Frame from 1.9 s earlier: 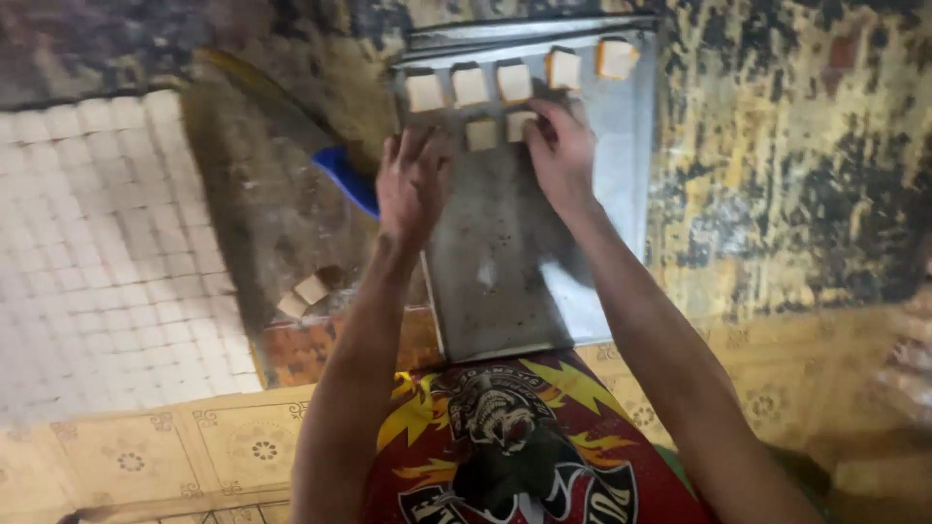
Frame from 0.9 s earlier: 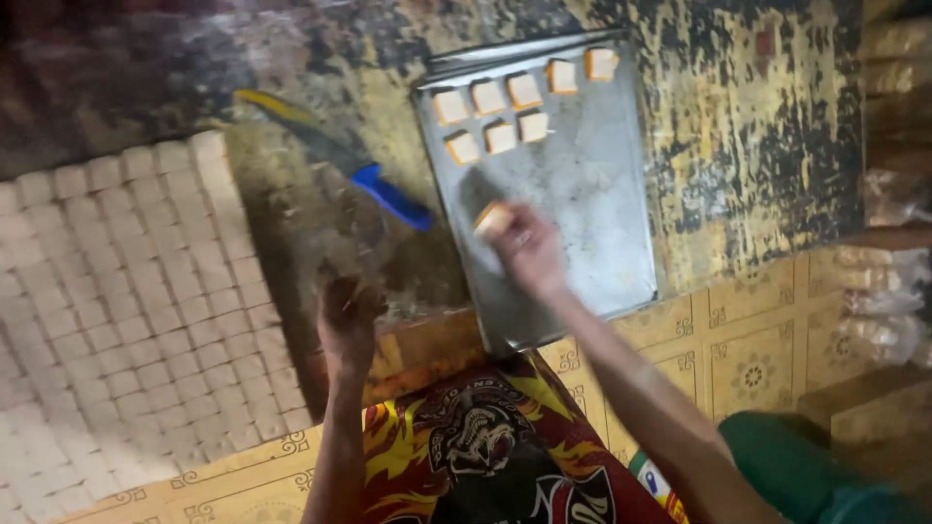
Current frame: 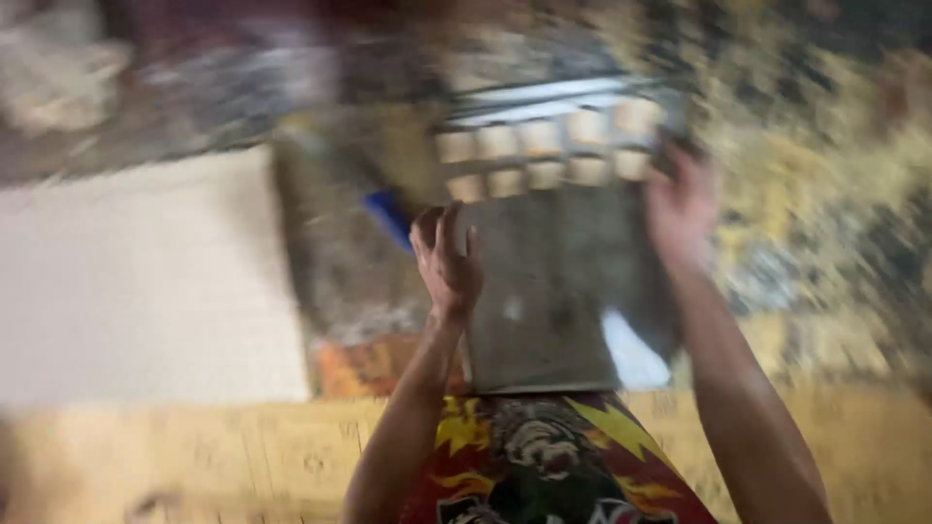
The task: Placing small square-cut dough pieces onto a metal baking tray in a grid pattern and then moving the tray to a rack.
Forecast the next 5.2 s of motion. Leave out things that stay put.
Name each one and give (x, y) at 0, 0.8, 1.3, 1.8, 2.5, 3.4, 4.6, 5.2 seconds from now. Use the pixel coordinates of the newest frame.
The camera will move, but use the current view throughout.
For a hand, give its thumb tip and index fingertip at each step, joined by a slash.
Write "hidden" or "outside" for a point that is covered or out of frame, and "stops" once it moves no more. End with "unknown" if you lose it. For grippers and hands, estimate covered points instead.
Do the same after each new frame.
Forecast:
metal baking tray: (561, 247) (488, 220) (497, 185) (437, 275) (442, 258) stops
square dough piece: hidden hidden hidden hidden (275, 195) (349, 323) (361, 244) (361, 244)
square dough piece: hidden hidden hidden hidden hidden hidden (375, 287) (398, 240)
square dough piece: hidden hidden hidden hidden hidden hidden (364, 283) (423, 266)
left hand: (469, 231)/(456, 204) (424, 268)/(422, 250) (425, 296)/(428, 278) (292, 331)/(271, 298) (173, 206)/(171, 175) (199, 308)/(225, 273) (335, 288)/(335, 279) (369, 288)/(358, 266)

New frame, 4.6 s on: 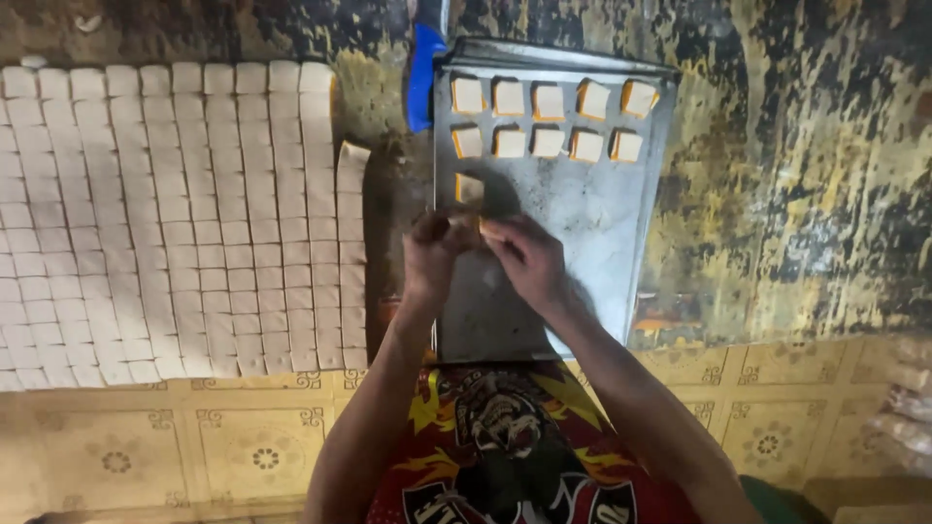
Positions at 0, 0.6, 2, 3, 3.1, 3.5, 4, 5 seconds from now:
square dough piece: (491, 227) (505, 184) stops
square dough piece: (460, 227) (523, 214) (545, 183) stops
square dough piece: (352, 157) (352, 157) (377, 228) (569, 239) (558, 239) (587, 206) (585, 187) (585, 187)
square dough piece: hidden hidden hidden (540, 236) (533, 237) (518, 213) (571, 242) (595, 235)
square dough piece: hidden hidden hidden (526, 237) (525, 238) (497, 226) (548, 248) (559, 233)
left hand: (462, 220)/(459, 212) (509, 221)/(503, 196) (328, 238)/(326, 222) (553, 239)/(547, 226) (558, 231)/(554, 222) (512, 216)/(497, 216) (566, 248)/(565, 232) (571, 229)/(559, 212)
right hand: (485, 235)/(488, 223) (541, 214)/(543, 201) (349, 246)/(341, 223) (574, 256)/(573, 238) (580, 264)/(576, 252) (608, 200)/(623, 186) (612, 234)/(617, 207) (613, 228)/(615, 215)

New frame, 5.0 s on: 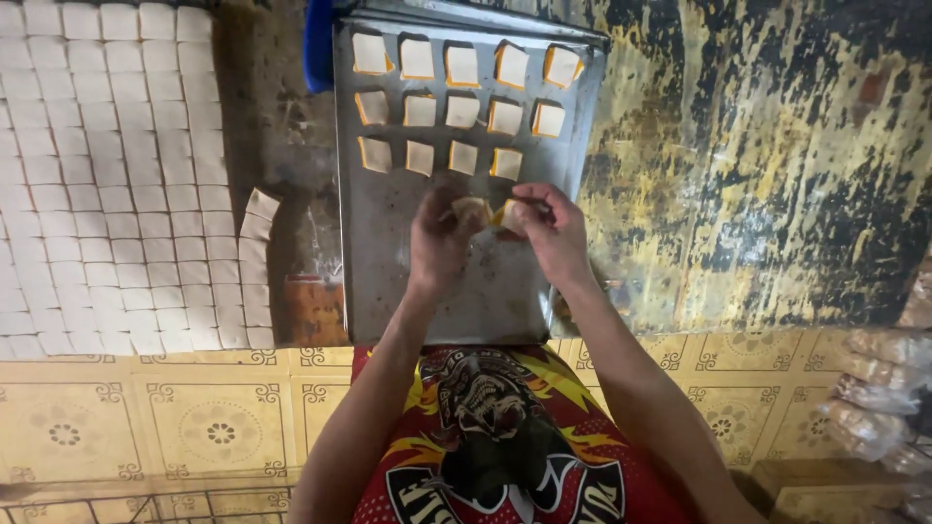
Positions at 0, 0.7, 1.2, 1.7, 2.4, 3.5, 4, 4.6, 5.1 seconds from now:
square dough piece: (513, 215) (545, 173) stops
square dough piece: (470, 213) (380, 210) (375, 198) stops
square dough piece: (262, 205) (262, 205) (262, 205) (278, 282) (364, 286) (416, 199) stops
square dough piece: hidden hidden hidden (296, 273) (352, 281) (431, 254) (457, 200) stops
square dough piece: hidden hidden hidden (285, 273) (330, 281) (408, 253) (452, 237) (496, 199) (496, 199)
square dough piece: hidden hidden hidden hidden (254, 274) (254, 274) (254, 274) (254, 274) (250, 316)
left hand: (473, 208)/(461, 189) (378, 209)/(359, 198) (252, 271)/(236, 250) (223, 294)/(220, 272) (302, 285)/(312, 265) (394, 250)/(397, 237) (436, 248)/(424, 216) (378, 254)/(385, 232) (234, 342)/(210, 307)
right hand: (512, 209)/(516, 194) (546, 182)/(551, 164) (265, 226)/(279, 192) (230, 306)/(220, 267) (330, 312)/(342, 273) (419, 271)/(411, 250) (452, 242)/(456, 221) (411, 267)/(409, 255) (226, 334)/(222, 320)

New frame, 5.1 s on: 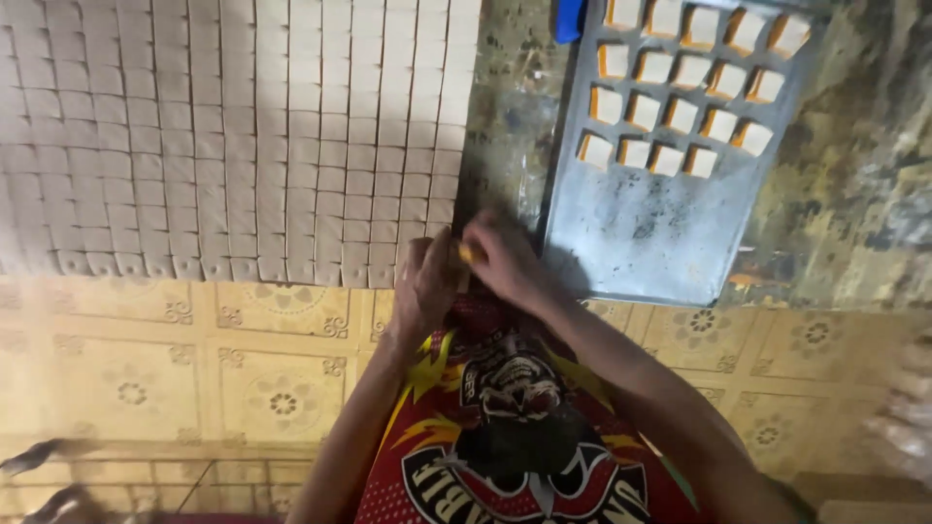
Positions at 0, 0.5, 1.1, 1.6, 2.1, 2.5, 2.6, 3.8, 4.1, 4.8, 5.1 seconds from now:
square dough piece: (467, 252) (598, 244) (737, 179) (734, 170) stops
square dough piece: hidden (571, 242) (634, 232) (613, 241) (583, 185) stops
square dough piece: hidden hidden hidden hidden (568, 226) (618, 190) (617, 192) hidden hidden (617, 191) (617, 191)
square dough piece: hidden hidden hidden hidden (540, 226) (554, 210) (570, 215) (637, 201) (654, 197) stops
square dough piece: hidden hidden hidden hidden hidden hidden hidden outside (509, 58) (548, 189) (600, 244)
square dough piece: hidden hidden hidden hidden hidden hidden hidden hidden (466, 23) (543, 176) (595, 234)
square dough piece: hidden hidden hidden hidden hidden hidden hidden hidden (453, 59) (554, 204) (560, 231)
left hand: (459, 274)/(451, 236) (586, 260)/(589, 228) (670, 230)/(655, 212) (628, 225)/(614, 218) (579, 230)/(569, 209) (585, 213)/(576, 192) (600, 218)/(598, 197) outside outside (499, 81)/(504, 40) (592, 218)/(593, 197)
right hand: (471, 261)/(469, 247) (609, 258)/(610, 231) (768, 180)/(781, 169) (657, 251)/(660, 237) (615, 216)/(626, 194) (640, 191)/(650, 176) (647, 191)/(658, 172) outside (459, 19)/outside (537, 166)/(543, 145) (621, 237)/(625, 211)

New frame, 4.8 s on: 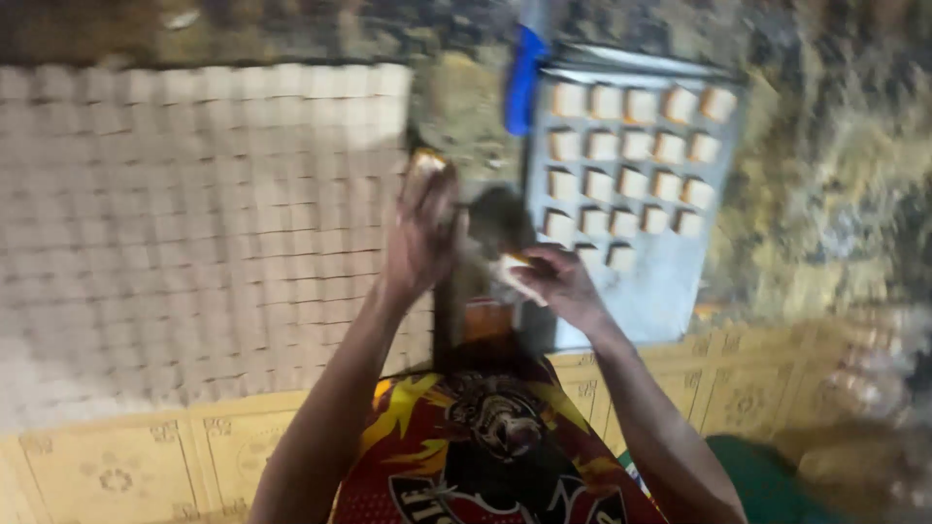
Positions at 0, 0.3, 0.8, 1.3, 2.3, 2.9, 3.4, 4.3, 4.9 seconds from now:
square dough piece: (521, 272) (575, 311) (648, 289) (649, 254) stops
square dough piece: (517, 277) (556, 311) (589, 292) (643, 303) (680, 256) stops
square dough piece: (530, 291) (535, 308) (573, 294) (622, 300) hidden (546, 290) stops
square dough piece: (427, 164) (427, 164) (427, 164) (427, 164) (418, 165) (465, 236) (510, 328) (580, 289) (579, 290)
square dough piece: hidden hidden hidden hidden hidden (445, 234) (514, 336) (545, 318) (612, 290)
square dough piece: hidden hidden hidden hidden hidden (431, 241) (526, 344) (525, 327) (576, 317)
left hand: (466, 215)/(465, 179) (568, 310)/(565, 287) (642, 303)/(624, 281) (667, 302)/(655, 295) (407, 272)/(409, 245) (418, 262)/(421, 243) (466, 302)/(458, 272) (582, 356)/(564, 326) (614, 342)/(605, 321)
right hand: (511, 276)/(513, 254) (596, 323)/(597, 297) (674, 309)/(682, 293) (683, 318)/(686, 307) (434, 187)/(450, 154) (448, 269)/(440, 236) (508, 349)/(512, 319) (601, 317)/(608, 301) (638, 314)/(644, 298)

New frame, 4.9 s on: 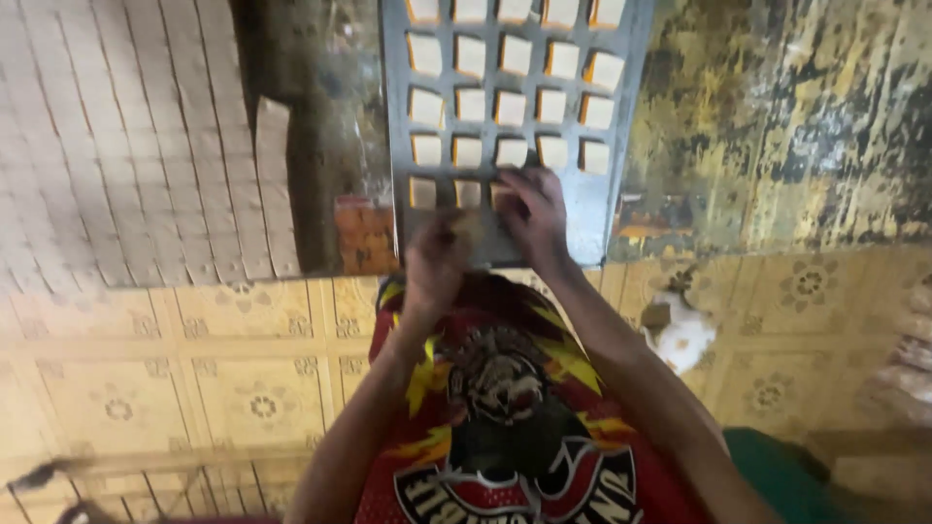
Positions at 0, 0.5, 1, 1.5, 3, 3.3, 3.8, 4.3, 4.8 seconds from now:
square dough piece: (466, 227) (546, 202) (545, 191) stops
square dough piece: (272, 115) (272, 115) (269, 122) (297, 189) (589, 189) stops
square dough piece: hidden hidden hidden (292, 188) (487, 249) (495, 269) (421, 234) stops
square dough piece: hidden hidden hidden (197, 184) (477, 251) (468, 268) (354, 271) (437, 238) (394, 239)
left hand: (465, 232)/(457, 209) (427, 211)/(428, 195) (267, 209)/(254, 185) (226, 193)/(219, 177) (495, 254)/(491, 234) (481, 271)/(477, 251) (391, 263)/(374, 236) (349, 264)/(345, 244) (249, 252)/(211, 209)
right hand: (498, 201)/(503, 181) (552, 198)/(558, 186) (280, 138)/(287, 107) (252, 208)/(232, 165) (592, 198)/(601, 181) (501, 277)/(503, 251) (412, 252)/(412, 226) (430, 260)/(429, 247) (246, 231)/(252, 205)

